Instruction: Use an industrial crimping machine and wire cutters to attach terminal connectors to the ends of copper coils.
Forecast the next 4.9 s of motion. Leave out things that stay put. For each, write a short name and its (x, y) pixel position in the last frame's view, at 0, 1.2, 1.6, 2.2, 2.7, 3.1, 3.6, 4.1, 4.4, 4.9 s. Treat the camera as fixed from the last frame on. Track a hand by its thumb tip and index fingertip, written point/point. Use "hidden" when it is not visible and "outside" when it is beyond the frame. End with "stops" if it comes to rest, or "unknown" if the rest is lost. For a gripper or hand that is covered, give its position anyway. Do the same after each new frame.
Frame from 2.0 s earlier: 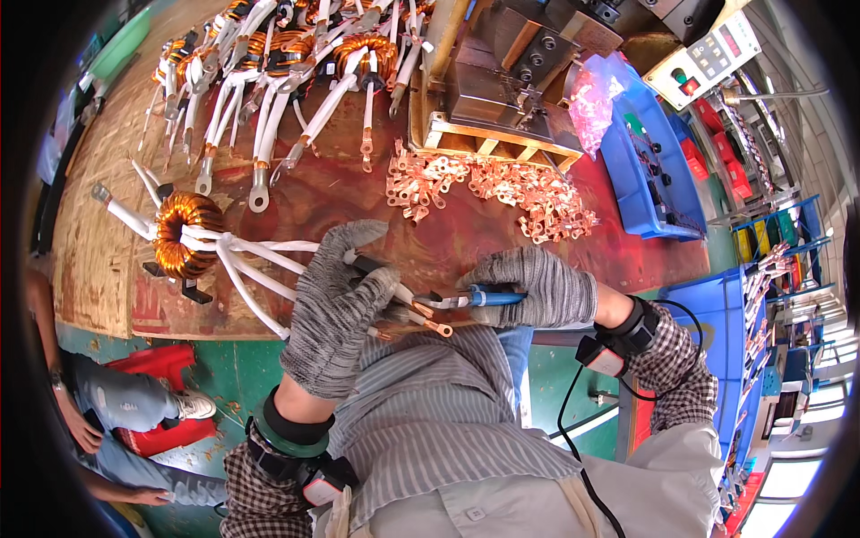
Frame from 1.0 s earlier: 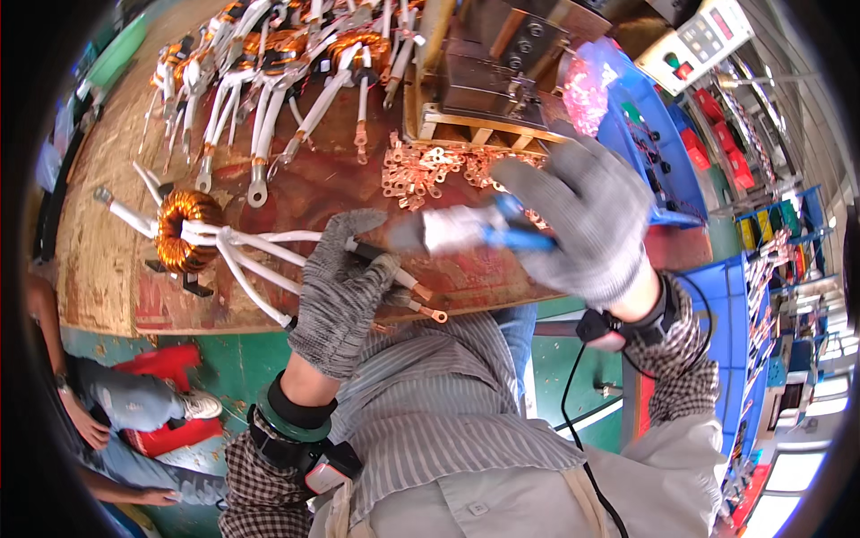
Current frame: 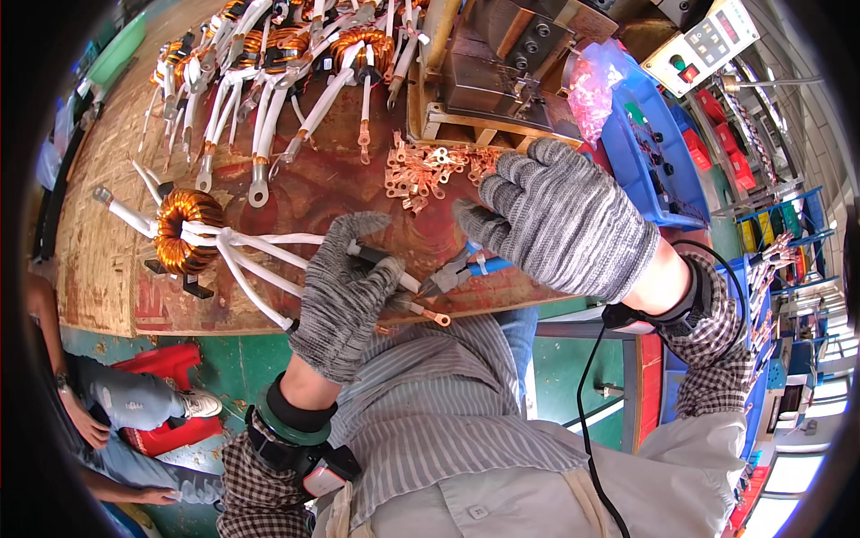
blue-handled wire cutters: (466, 266) (466, 266) (478, 270) (433, 255) (440, 128) (444, 138) (434, 129) (433, 127) (423, 151) (426, 157)
copper toroidal coil with white leads: (202, 234) (202, 234) (204, 235) (197, 237) (201, 221) (192, 210) (194, 210) (193, 208) (191, 207) (183, 201)
left hand: (397, 265)/(388, 224) (395, 263)/(386, 223) (396, 261)/(388, 222) (391, 251)/(389, 215) (381, 170)/(387, 157) (354, 122)/(361, 114) (352, 124)/(359, 107) stops
right hand: (507, 240)/(480, 208) (508, 232)/(486, 204) (512, 243)/(495, 213) (433, 278)/(438, 243) (429, 158)/(430, 151) (485, 147)/(501, 121) (470, 152)/(492, 106) (479, 133)/(488, 117) (427, 171)/(451, 153) (425, 171)/(456, 151)

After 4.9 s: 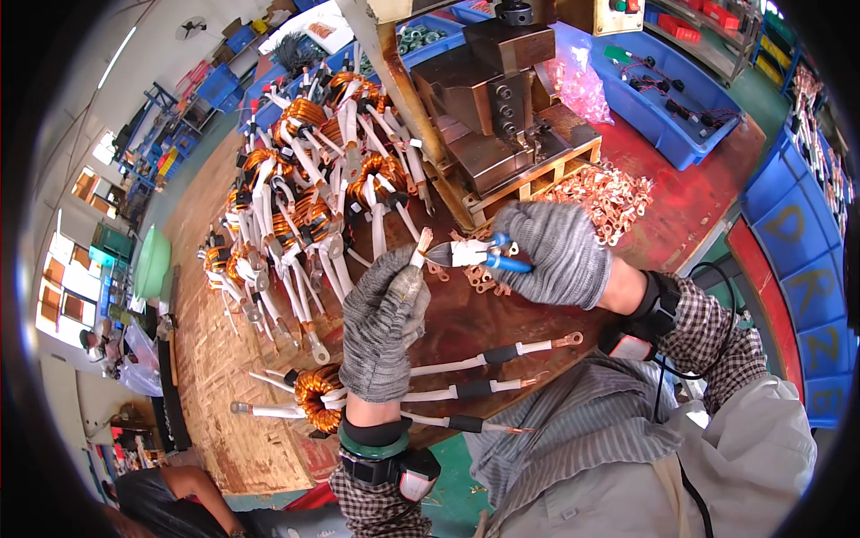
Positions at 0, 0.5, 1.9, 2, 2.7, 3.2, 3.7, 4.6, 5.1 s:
blue-handled wire cutters: (486, 254) (456, 285) (428, 256) (428, 258) (422, 250) (433, 249) (451, 253) (436, 289) (465, 267)
copper toroidal coil with white leads: (322, 397) (313, 399) (351, 398) (351, 402) (353, 404) (352, 404) (353, 404) (357, 397) (351, 396)
left hand: (410, 274)/(410, 249) (377, 278)/(398, 264) (335, 275)/(341, 272) (337, 279)/(344, 278) (342, 279)/(350, 273) (348, 269)/(356, 274) (363, 267)/(369, 276) (340, 246)/(350, 253) (313, 266)/(318, 260)
right hand: (493, 267)/(506, 233) (454, 327)/(450, 314) (445, 263)/(436, 212) (443, 260)/(425, 201) (448, 252)/(418, 195) (469, 246)/(432, 194) (456, 263)/(455, 227) (428, 317)/(461, 327) (459, 315)/(469, 315)

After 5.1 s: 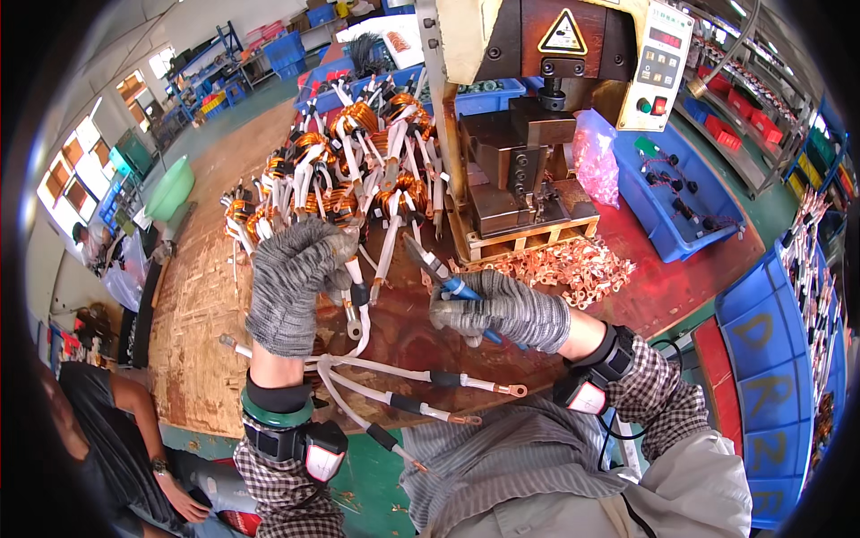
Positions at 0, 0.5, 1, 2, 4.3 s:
blue-handled wire cutters: (451, 284) (547, 256) (551, 294) hidden hidden
copper toroidal coil with white leads: (324, 362) (301, 361) (301, 361) (301, 361) (331, 257)
left hand: (340, 243)/(343, 241) (455, 300)/(450, 293) (488, 341)/(485, 337) (497, 343)/(504, 326) (274, 384)/(314, 318)
right hand: (436, 317)/(443, 323) (532, 293)/(531, 283) (593, 268)/(561, 306) outside (558, 261)/(545, 259)

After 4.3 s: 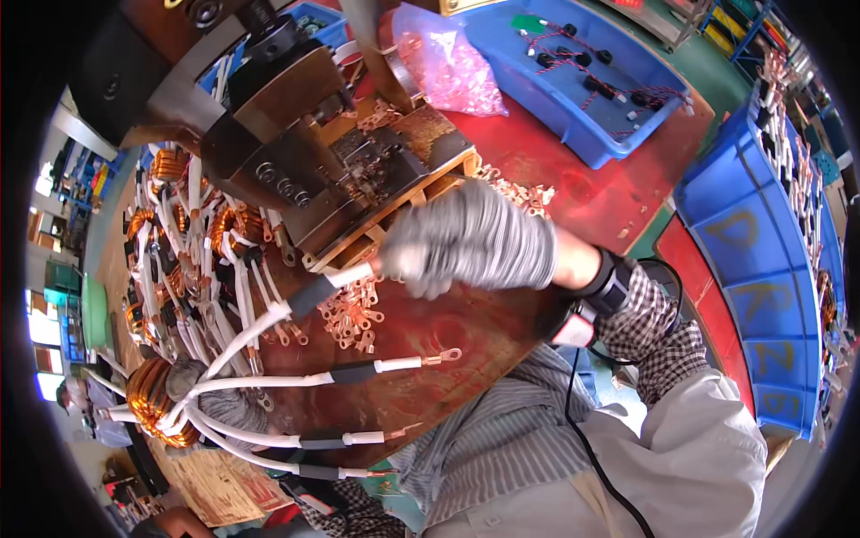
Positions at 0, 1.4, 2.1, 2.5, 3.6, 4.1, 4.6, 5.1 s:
copper toroidal coil with white leads: (172, 399) (168, 400) (165, 400) (166, 390) (170, 381) (167, 399) (173, 405) (171, 423)
copper ring terminal: hidden (360, 251) (350, 199) (340, 184) hidden hidden (367, 263) (390, 261)
left hand: (230, 497)/(214, 430) (199, 471)/(184, 407) (171, 464)/(154, 382) (167, 457)/(142, 383) (166, 456)/(140, 388) (168, 459)/(146, 378) (183, 438)/(171, 370) (200, 415)/(183, 373)
right hand: (412, 262)/(398, 258) (380, 244)/(361, 247) (364, 186)/(356, 177) (353, 171)/(346, 163) (357, 154)/(360, 150) (394, 100)/(398, 107) (363, 248)/(379, 272) (377, 343)/(380, 340)

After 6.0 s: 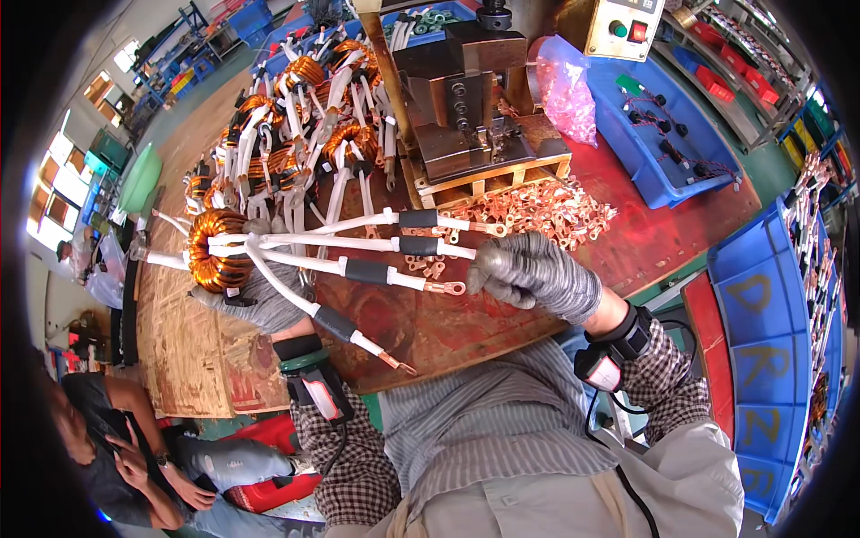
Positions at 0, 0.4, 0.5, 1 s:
left hand: (197, 303)/(217, 232) (199, 296)/(224, 229) (199, 297)/(224, 229) (205, 282)/(226, 222)
right hand: (484, 260)/(478, 294) (514, 242)/(486, 280) (500, 253)/(470, 282) (481, 272)/(461, 301)

